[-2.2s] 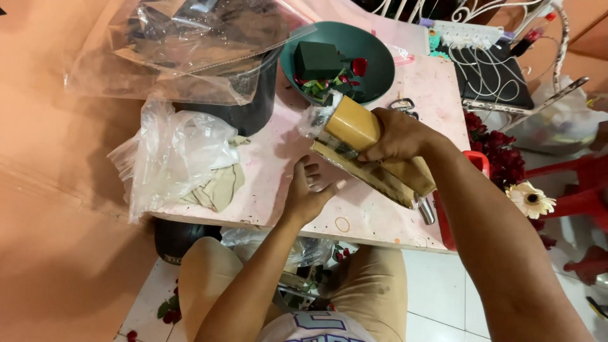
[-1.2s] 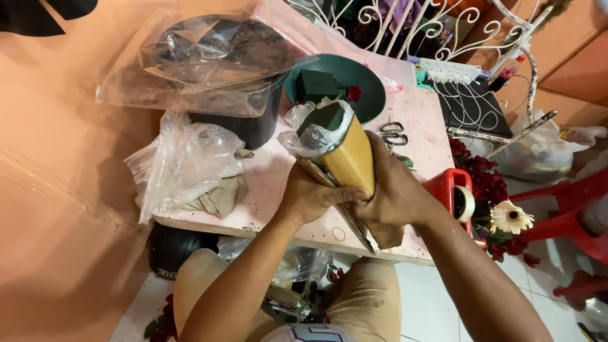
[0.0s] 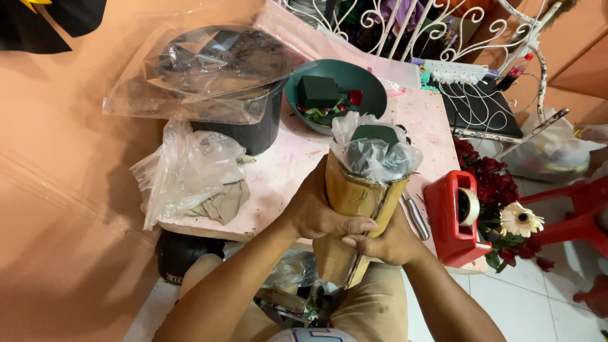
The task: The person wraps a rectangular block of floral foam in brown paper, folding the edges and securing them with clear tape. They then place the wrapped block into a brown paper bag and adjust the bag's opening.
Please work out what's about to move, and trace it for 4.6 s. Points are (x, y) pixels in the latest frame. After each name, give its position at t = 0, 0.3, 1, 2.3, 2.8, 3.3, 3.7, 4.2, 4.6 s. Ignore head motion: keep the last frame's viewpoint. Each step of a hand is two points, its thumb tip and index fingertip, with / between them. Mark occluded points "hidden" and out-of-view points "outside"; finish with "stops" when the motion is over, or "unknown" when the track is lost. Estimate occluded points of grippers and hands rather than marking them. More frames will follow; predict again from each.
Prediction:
green floral foam block in clear plastic: (372, 154) (375, 155) (374, 152) (376, 204) (366, 189) (354, 188) (353, 175) (357, 169) (369, 153)
brown cardboard wrapper: (357, 211) (359, 211) (357, 212) (330, 204) (327, 205) (320, 195) (323, 191) (328, 200) (333, 198)
left hand: (377, 225)/(367, 159) (376, 231)/(375, 176) (375, 231)/(367, 171) (353, 247)/(350, 170) (354, 233)/(337, 166) (348, 223)/(329, 170) (355, 214)/(329, 164) (343, 221)/(312, 167) (338, 213)/(304, 177)
right hand: (342, 242)/(342, 211) (356, 241)/(352, 221) (351, 248)/(354, 217) (366, 230)/(373, 169) (358, 245)/(361, 177) (339, 224)/(341, 159) (353, 223)/(353, 151) (352, 199)/(358, 155) (356, 178)/(370, 142)

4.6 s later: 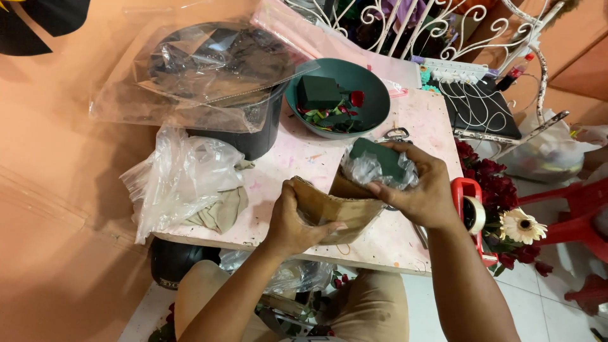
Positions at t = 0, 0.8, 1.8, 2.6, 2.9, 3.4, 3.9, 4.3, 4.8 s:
green floral foam block in clear plastic: (378, 164) (390, 149) (402, 148) (396, 153) (394, 158) (392, 156) (388, 155) (389, 155) (390, 162)
brown cardboard wrapper: (338, 210) (343, 201) (349, 208) (356, 198) (351, 200) (350, 196) (361, 190) (363, 190) (372, 200)
left hand: (343, 226)/(308, 187) (337, 225)/(318, 183) (340, 221)/(357, 198) (336, 189)/(332, 172) (328, 193)/(319, 177) (332, 185)/(327, 148) (380, 223)/(350, 149) (374, 210)/(370, 160) (389, 218)/(361, 164)
right hand: (365, 191)/(379, 152) (377, 155)/(393, 130) (390, 154)/(410, 134) (380, 174)/(402, 136) (376, 185)/(397, 138) (369, 196)/(393, 130) (369, 192)/(392, 133) (373, 190)/(389, 131) (382, 239)/(395, 147)

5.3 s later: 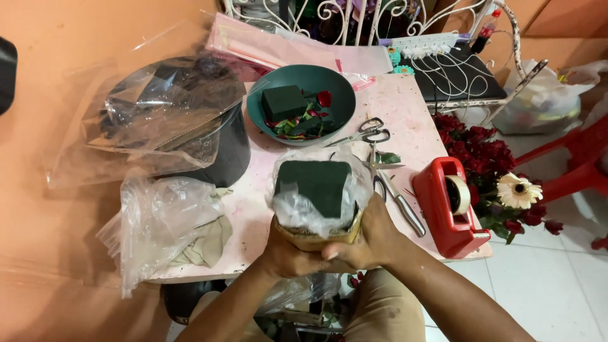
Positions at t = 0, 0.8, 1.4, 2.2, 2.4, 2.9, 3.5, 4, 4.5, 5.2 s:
green floral foam block in clear plastic: (314, 193) (313, 195) (310, 194) (321, 182) (325, 181) (329, 189) (337, 197) (355, 180) (350, 167) (333, 173)
brown cardboard wrapper: (315, 239) (310, 236) (327, 249) (308, 218) (311, 218) (308, 226) (318, 232) (336, 227) stops
left hand: (335, 267)/(346, 215) (323, 262)/(318, 213) (318, 254)/(332, 218) (331, 240)/(306, 188) (330, 239)/(308, 190) (330, 238)/(300, 174) (318, 240)/(317, 184) (325, 237)/(321, 177) (348, 242)/(307, 157) (337, 236)/(315, 173)
right hand: (314, 253)/(322, 186) (309, 258)/(319, 194) (355, 262)/(310, 192) (321, 225)/(325, 167) (322, 227)/(342, 153) (333, 224)/(335, 182) (339, 218)/(332, 163) (339, 193)/(343, 168) (332, 194)/(342, 175) (417, 186)/(340, 174)

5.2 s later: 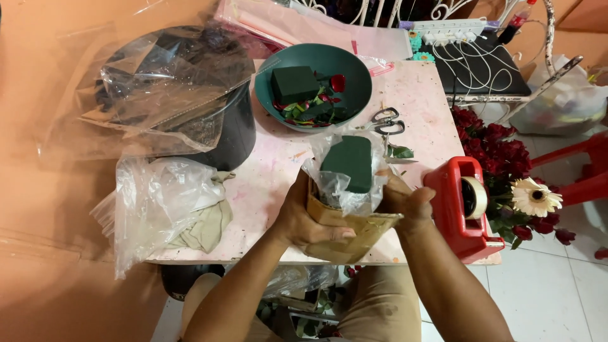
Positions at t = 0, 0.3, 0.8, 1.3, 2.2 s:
green floral foam block in clear plastic: (348, 168) (341, 161) (346, 196) (343, 193) (358, 184)
brown cardboard wrapper: (347, 228) (337, 219) (325, 235) (325, 232) (338, 223)
left hand: (346, 236)/(327, 167) (350, 227)/(325, 174) (353, 254)/(354, 197) (350, 247)/(330, 177) (365, 236)/(337, 164)
right hand: (444, 192)/(356, 170) (404, 185)/(358, 155) (386, 190)/(361, 170) (389, 202)/(385, 187) (392, 187)/(403, 180)

